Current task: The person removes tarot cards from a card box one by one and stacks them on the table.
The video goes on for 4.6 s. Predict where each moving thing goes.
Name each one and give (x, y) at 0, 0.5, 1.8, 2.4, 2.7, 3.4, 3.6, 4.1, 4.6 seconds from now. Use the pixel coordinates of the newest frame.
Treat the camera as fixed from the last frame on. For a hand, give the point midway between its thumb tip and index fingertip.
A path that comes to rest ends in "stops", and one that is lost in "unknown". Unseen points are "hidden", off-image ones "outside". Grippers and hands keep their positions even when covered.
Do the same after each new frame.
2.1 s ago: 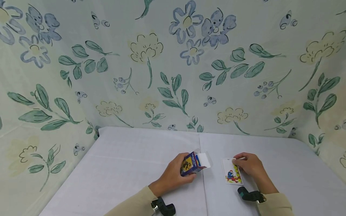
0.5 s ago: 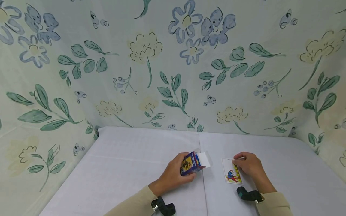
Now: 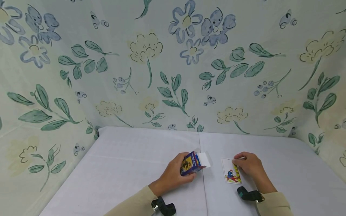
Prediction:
right hand: (239, 161) (240, 162) (232, 153) (218, 148) (209, 150) (203, 158) stops

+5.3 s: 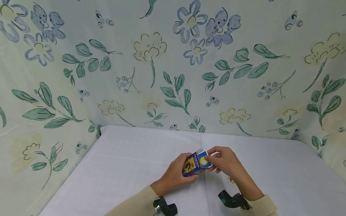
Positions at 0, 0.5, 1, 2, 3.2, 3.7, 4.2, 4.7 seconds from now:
blue Moon tarot card: (204, 159) (206, 159) (209, 157) (212, 155) (224, 154) (228, 156) (228, 153) (232, 156)
right hand: (209, 157) (212, 155) (216, 153) (223, 148) (234, 141) (235, 141) (237, 142) (240, 145)

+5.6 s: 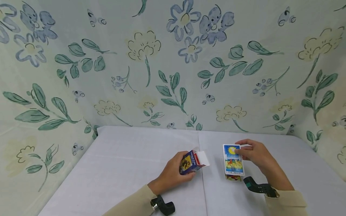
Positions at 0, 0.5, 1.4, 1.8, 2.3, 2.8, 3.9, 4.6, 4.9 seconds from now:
blue Moon tarot card: (233, 160) (235, 162) (233, 165) (233, 166) (233, 167) (233, 167) (232, 168) stops
right hand: (239, 148) (239, 152) (237, 156) (238, 157) (237, 157) (238, 158) stops

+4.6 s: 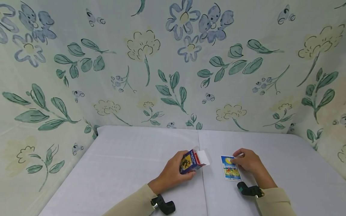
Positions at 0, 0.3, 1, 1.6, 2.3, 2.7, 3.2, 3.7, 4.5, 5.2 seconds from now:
right hand: (238, 160) (238, 160) (237, 155) (225, 148) (212, 148) (207, 153) (204, 157) stops

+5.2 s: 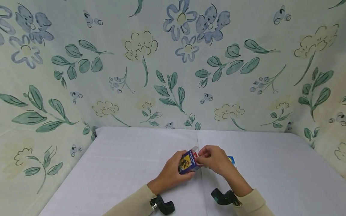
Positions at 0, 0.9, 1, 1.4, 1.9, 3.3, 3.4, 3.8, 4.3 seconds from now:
red Emperor tarot card: (196, 157) (198, 157) (198, 157) (199, 157) (201, 156) (208, 152) (209, 151) (212, 150) (216, 150)
right hand: (201, 158) (203, 157) (203, 156) (204, 155) (208, 152) (221, 145) (222, 144) (226, 141) (231, 139)

